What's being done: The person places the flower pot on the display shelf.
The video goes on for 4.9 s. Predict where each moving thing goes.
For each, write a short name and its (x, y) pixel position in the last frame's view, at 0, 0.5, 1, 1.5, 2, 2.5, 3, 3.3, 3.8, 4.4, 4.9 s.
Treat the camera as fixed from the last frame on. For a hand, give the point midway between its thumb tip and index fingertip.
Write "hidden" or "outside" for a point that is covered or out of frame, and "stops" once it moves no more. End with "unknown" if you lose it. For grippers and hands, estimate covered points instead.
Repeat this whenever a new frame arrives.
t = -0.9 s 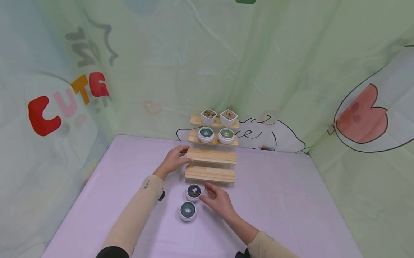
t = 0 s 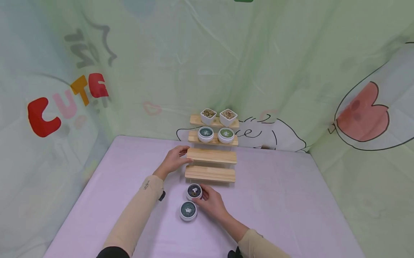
round white flower pot with black top: (194, 192) (194, 192) (194, 189) (196, 182) (201, 169) (203, 160) (204, 154) stops
right hand: (205, 192) (205, 192) (205, 189) (207, 182) (212, 168) (214, 160) (215, 154) (214, 153) (214, 153) (215, 152) (218, 158)

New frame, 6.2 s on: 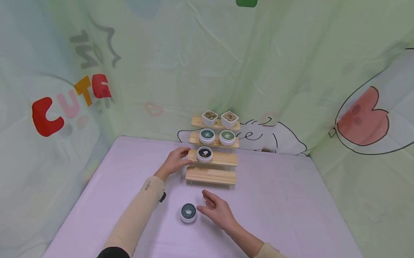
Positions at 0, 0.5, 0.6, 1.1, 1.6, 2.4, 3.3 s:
round white flower pot with teal top: (188, 213) (188, 213) (188, 213) (188, 212) (189, 212) (207, 190) (227, 160)
right hand: (209, 198) (205, 208) (204, 209) (201, 212) (200, 211) (218, 189) (239, 159)

